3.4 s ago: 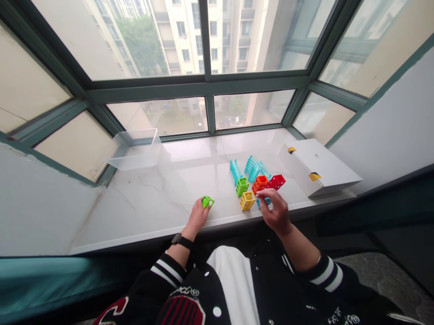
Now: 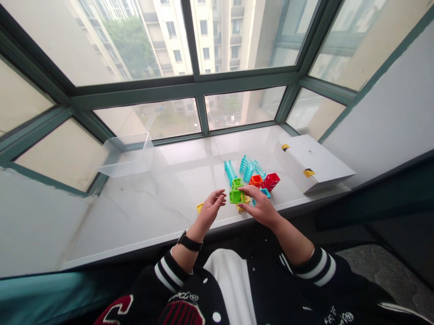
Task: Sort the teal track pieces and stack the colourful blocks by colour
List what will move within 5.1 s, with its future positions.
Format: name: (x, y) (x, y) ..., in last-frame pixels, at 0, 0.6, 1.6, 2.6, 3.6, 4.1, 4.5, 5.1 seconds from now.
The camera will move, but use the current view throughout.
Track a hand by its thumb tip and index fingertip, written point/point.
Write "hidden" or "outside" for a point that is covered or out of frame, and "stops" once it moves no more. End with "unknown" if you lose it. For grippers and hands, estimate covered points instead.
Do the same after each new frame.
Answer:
green block: (236, 197) (250, 175) (238, 180) stops
left hand: (223, 197)/(224, 192) (236, 190)/(232, 178) (235, 189)/(233, 178) (235, 189)/(235, 180) (235, 189)/(235, 180) (207, 200)/(203, 191) (201, 214)/(196, 205) (196, 209)/(193, 202)
right hand: (239, 203)/(238, 190) (253, 180)/(251, 168) (241, 182)/(235, 173) (241, 182)/(236, 173) (242, 183)/(236, 173) (241, 183)/(237, 172) (244, 182)/(240, 170) (230, 209)/(224, 202)

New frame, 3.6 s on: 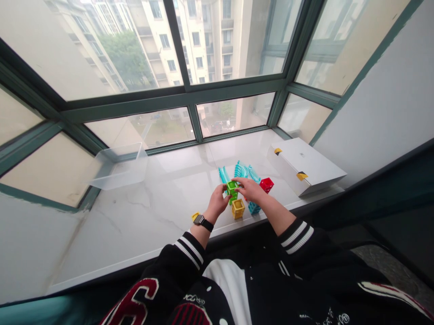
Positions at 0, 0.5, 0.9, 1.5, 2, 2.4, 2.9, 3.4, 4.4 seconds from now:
yellow block: (195, 217) (195, 217) (196, 219) (188, 217) (195, 222) (203, 221) (208, 219) (212, 218) (245, 200)
left hand: (230, 196)/(229, 187) (202, 209)/(198, 199) (197, 224)/(192, 214) (190, 219)/(188, 212) (201, 225)/(198, 214) (207, 227)/(203, 213) (208, 223)/(207, 212) (213, 225)/(210, 215) (239, 212)/(233, 199)
right hand: (236, 189)/(230, 180) (236, 190)/(231, 179) (238, 189)/(233, 177) (224, 218)/(218, 212) (207, 229)/(202, 214) (212, 223)/(205, 214) (217, 222)/(209, 211) (215, 228)/(212, 207) (241, 207)/(245, 192)

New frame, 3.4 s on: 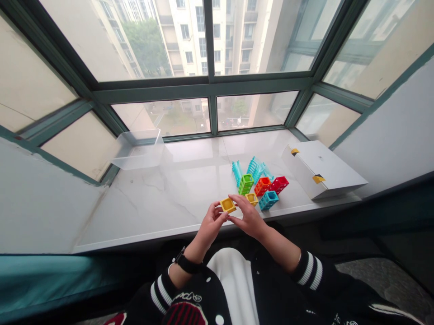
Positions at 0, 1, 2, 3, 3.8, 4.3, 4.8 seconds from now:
yellow block: (228, 206) (260, 193) (252, 195) stops
left hand: (227, 212)/(224, 204) (250, 205)/(246, 192) (249, 204)/(249, 197) (207, 204)/(207, 199) (202, 211)/(201, 204) stops
right hand: (229, 216)/(228, 196) (255, 200)/(260, 186) (250, 198)/(254, 189) (250, 199)/(255, 187) (223, 214)/(216, 206) (220, 219)/(216, 210) (222, 218)/(215, 210)

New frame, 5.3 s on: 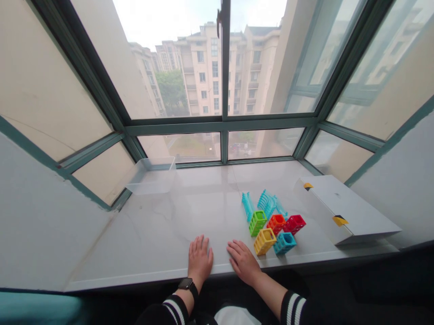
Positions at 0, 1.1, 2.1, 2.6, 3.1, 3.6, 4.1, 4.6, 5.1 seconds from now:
yellow block: (269, 237) hidden (252, 245) (240, 248) hidden hidden hidden hidden hidden
yellow block: (265, 241) hidden (243, 245) (232, 246) (225, 246) (226, 247) (225, 248) (227, 242) (230, 223)
yellow block: (262, 246) hidden (233, 247) (222, 245) (213, 246) (209, 235) (200, 238) (200, 238) (205, 228)
yellow block: (259, 251) (259, 251) (222, 249) hidden hidden hidden hidden hidden hidden
left hand: (208, 249)/(208, 239) (210, 249)/(208, 239) (226, 252)/(221, 232) (220, 251)/(217, 242) (212, 249)/(212, 240) (206, 239)/(206, 228) (199, 241)/(196, 234) (197, 245)/(199, 234) (200, 243)/(199, 222)
right hand: (232, 259)/(225, 249) (249, 242)/(243, 235) (252, 254)/(249, 240) (235, 254)/(231, 242) (232, 247)/(230, 239) (233, 249)/(228, 238) (231, 250)/(227, 242) (234, 252)/(229, 236) (235, 235)/(235, 217)

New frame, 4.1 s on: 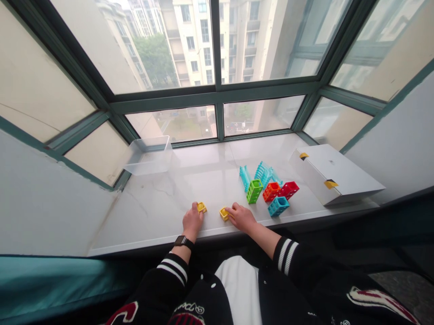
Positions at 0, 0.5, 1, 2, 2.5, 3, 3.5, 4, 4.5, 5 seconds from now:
yellow block: (224, 214) (226, 209) (228, 194) stops
yellow block: (201, 208) (201, 208) (205, 200) stops
blue block: (282, 202) (282, 202) (282, 202) (284, 204) (244, 211) (238, 210) (248, 216) (255, 213) (247, 210) (247, 210)
blue block: (278, 207) (278, 207) (278, 207) (278, 207) (236, 214) (221, 208) stops
blue block: (273, 210) (273, 210) (273, 210) (273, 211) (228, 218) hidden hidden hidden (194, 206) (191, 206)
left hand: (201, 211)/(197, 205) (199, 214)/(200, 205) (201, 212)/(199, 195) (211, 215)/(210, 203) (233, 222)/(232, 210) (222, 212)/(219, 203) (222, 209)/(216, 195) (194, 198)/(189, 197) (190, 199)/(187, 196) (211, 204)/(209, 195)
right hand: (229, 216)/(226, 210) (233, 217)/(228, 205) (233, 204)/(233, 188) (281, 208)/(281, 197) (240, 220)/(241, 206) (238, 214)/(233, 204) (248, 221)/(243, 210) (256, 217)/(251, 205) (260, 206)/(262, 195) (264, 189)/(257, 181)

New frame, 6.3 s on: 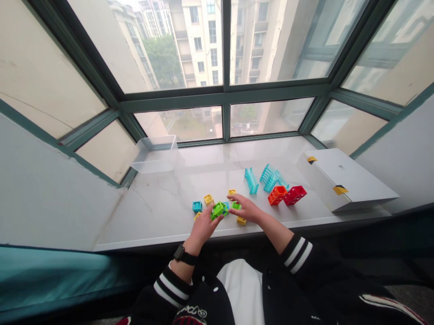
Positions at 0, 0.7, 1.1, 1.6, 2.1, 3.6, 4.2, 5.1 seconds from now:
green block: (222, 208) (208, 207) (208, 208) (208, 208) (208, 208) (208, 208) (208, 208) hidden
green block: (218, 210) (200, 221) (203, 221) (228, 223) (231, 214) (224, 190) stops
green block: (214, 215) (200, 234) (203, 235) (225, 239) (217, 231) (218, 222) stops
orange block stack: (277, 195) (277, 195) (277, 195) (277, 195) (277, 195) (274, 194) (241, 203) (247, 214)
left hand: (222, 215)/(217, 204) (198, 211)/(198, 212) (204, 211)/(202, 209) (231, 217)/(226, 207) (224, 213)/(216, 206) (222, 218)/(224, 211) (238, 212)/(235, 199) (222, 195)/(219, 186)
right hand: (229, 210)/(226, 199) (211, 214)/(209, 204) (212, 211)/(210, 204) (229, 230)/(221, 213) (230, 216)/(226, 209) (281, 193)/(272, 185) (254, 201)/(244, 192) (251, 220)/(249, 211)

